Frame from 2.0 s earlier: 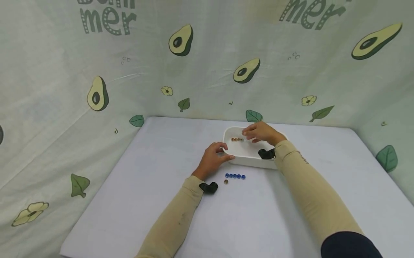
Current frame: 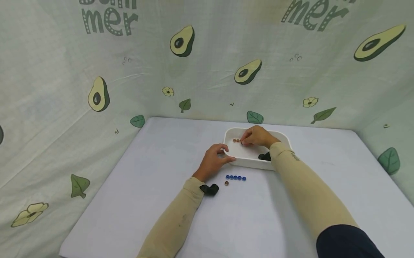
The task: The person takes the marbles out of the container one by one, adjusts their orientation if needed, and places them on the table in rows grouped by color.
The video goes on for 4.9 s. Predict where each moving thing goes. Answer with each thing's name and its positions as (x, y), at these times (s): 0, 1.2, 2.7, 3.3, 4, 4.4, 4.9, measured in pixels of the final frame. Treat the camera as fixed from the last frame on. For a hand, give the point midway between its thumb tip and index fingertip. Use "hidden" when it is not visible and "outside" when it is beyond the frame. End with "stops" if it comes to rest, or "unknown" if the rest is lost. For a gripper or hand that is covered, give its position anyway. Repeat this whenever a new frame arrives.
amber glass marble: (241, 142) (249, 131) (258, 138) (259, 146) (251, 161) (241, 177) (238, 182)
right hand: (245, 143) (251, 129) (261, 137) (263, 146) (254, 164) (243, 180) (239, 188)

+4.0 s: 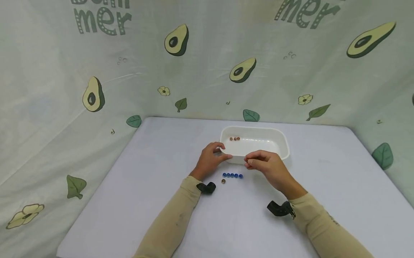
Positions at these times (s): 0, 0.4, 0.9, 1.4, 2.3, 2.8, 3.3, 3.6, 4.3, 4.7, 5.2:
amber glass marble: (246, 159) (237, 175) (234, 180) (232, 182) (231, 182) (229, 181) (227, 181) (226, 185) (223, 186) (224, 185) (227, 181)
right hand: (249, 162) (239, 178) (235, 186) (234, 187) (232, 186) (231, 185) (230, 185) (230, 185) (227, 188) (226, 189) (229, 185)

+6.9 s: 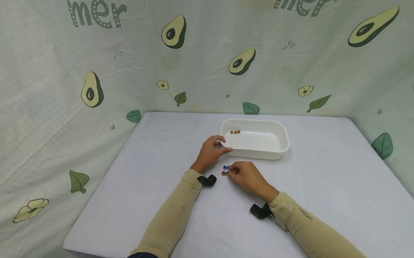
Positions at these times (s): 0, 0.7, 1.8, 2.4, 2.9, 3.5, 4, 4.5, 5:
right hand: (231, 175) (237, 159) (246, 121) (241, 127) (243, 132) (242, 132) (241, 135) (239, 135) (239, 133)

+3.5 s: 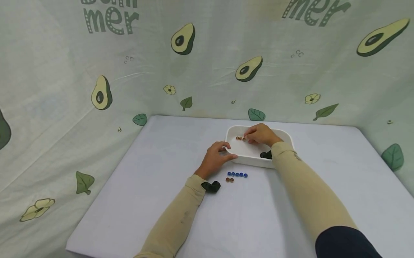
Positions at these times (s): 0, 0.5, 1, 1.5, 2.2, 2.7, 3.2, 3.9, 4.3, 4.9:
amber glass marble: (244, 139) (242, 140) (242, 140) (242, 138) (244, 134) (247, 130) (251, 129) (259, 133) (258, 139) (258, 149)
right hand: (248, 138) (247, 141) (245, 141) (244, 138) (247, 133) (249, 128) (254, 127) (261, 131) (261, 138) (262, 149)

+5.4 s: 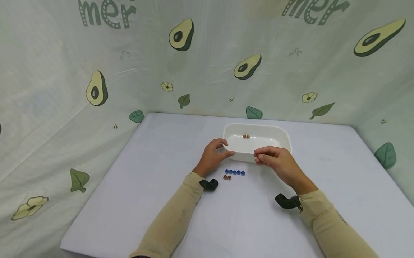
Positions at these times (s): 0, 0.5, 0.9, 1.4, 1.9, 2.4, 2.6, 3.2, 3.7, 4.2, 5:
amber glass marble: (256, 156) (247, 168) (243, 173) (239, 176) (235, 177) stops
right hand: (259, 157) (250, 169) (246, 175) (241, 178) (238, 180) (236, 181) (236, 182) (236, 181) (236, 182) (236, 182) (241, 178)

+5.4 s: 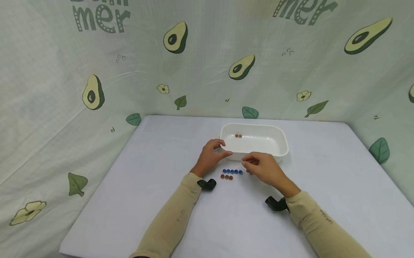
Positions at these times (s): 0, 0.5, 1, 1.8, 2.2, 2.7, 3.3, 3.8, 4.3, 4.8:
right hand: (244, 164) (251, 138) (253, 123) (245, 125) (242, 129) (243, 135) (241, 137) stops

